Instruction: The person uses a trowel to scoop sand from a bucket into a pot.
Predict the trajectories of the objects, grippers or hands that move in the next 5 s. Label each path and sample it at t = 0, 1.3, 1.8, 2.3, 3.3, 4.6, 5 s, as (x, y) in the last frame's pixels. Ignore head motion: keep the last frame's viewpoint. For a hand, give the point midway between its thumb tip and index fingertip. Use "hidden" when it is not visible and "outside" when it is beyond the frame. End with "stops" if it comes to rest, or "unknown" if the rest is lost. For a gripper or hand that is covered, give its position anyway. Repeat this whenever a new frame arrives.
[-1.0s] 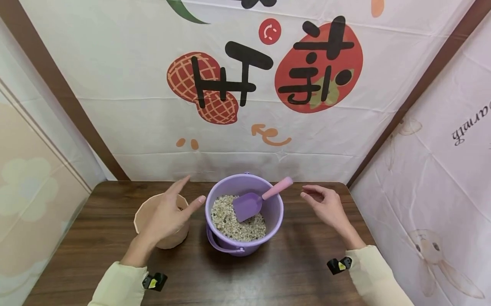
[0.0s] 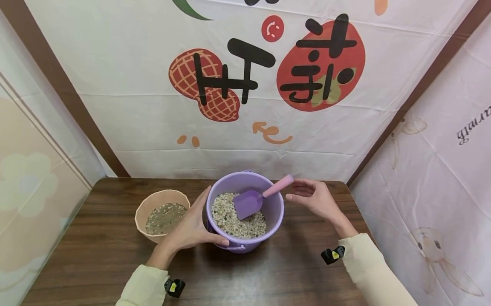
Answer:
purple trowel with pink handle: (259, 197) (259, 197) (259, 197) (259, 198) (259, 199) (253, 202) (251, 205)
right hand: (279, 189) (266, 183) (261, 186) (261, 187) (260, 197) (253, 199) (253, 201)

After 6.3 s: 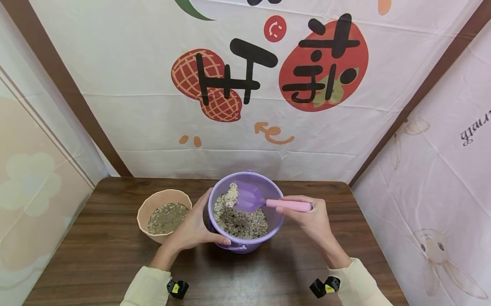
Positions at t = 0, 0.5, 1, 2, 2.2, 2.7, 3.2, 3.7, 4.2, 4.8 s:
purple trowel with pink handle: (262, 202) (264, 202) (265, 202) (262, 204) (255, 205) (221, 202) (198, 197) (181, 200) (173, 200) (179, 198)
left hand: (213, 212) (206, 211) (167, 204) (148, 213) stops
right hand: (269, 204) (271, 203) (272, 204) (269, 206) (262, 207) (228, 202) (200, 194) (179, 196) (169, 195) (174, 196)

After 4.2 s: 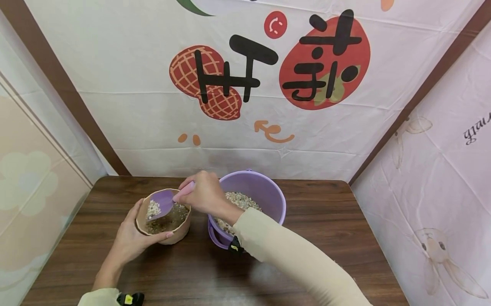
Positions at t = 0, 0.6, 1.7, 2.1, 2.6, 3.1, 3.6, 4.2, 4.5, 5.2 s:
purple trowel with pink handle: (172, 200) (178, 198) (233, 189) (253, 195) (267, 202) (268, 203) (268, 203) (268, 205) (268, 206) (267, 215)
left hand: (145, 213) (146, 213) (146, 214) (146, 213) (147, 213) (147, 208) (186, 208) (210, 209) stops
right hand: (167, 195) (173, 196) (237, 190) (258, 196) (270, 202) (271, 203) (271, 204) (272, 206) (272, 207) (264, 214)

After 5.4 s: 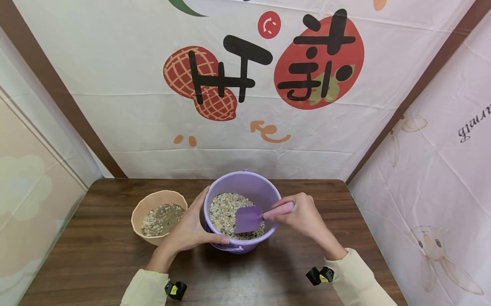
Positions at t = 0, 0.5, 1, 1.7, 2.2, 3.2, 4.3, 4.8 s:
purple trowel with pink handle: (261, 217) (253, 216) (248, 210) (245, 206) (252, 202) (258, 202) stops
right hand: (258, 214) (253, 212) (244, 207) (248, 205) (257, 203) (263, 203) stops

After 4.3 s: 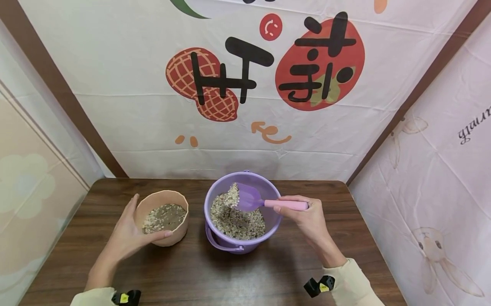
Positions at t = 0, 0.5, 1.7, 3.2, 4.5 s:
purple trowel with pink handle: (261, 202) (261, 202) (221, 202) (183, 198) (186, 195)
right hand: (264, 203) (265, 203) (228, 202) (179, 195) (182, 192)

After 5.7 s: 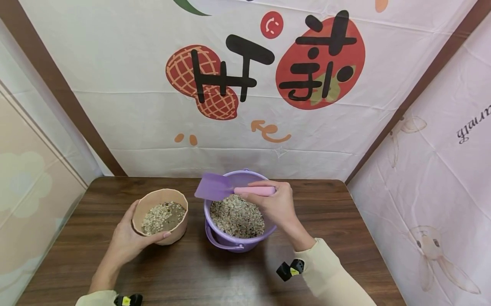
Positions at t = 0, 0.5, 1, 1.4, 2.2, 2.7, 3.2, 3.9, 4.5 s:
purple trowel with pink handle: (231, 190) (253, 198) (263, 204) (264, 205) (264, 205) (264, 205) (265, 210) (256, 208) (252, 203)
left hand: (143, 214) (143, 213) (145, 213) (142, 211) (197, 210) (210, 209) (209, 209) unknown
right hand: (234, 191) (256, 199) (267, 205) (268, 206) (269, 206) (267, 207) (267, 209) (253, 206) (249, 201)

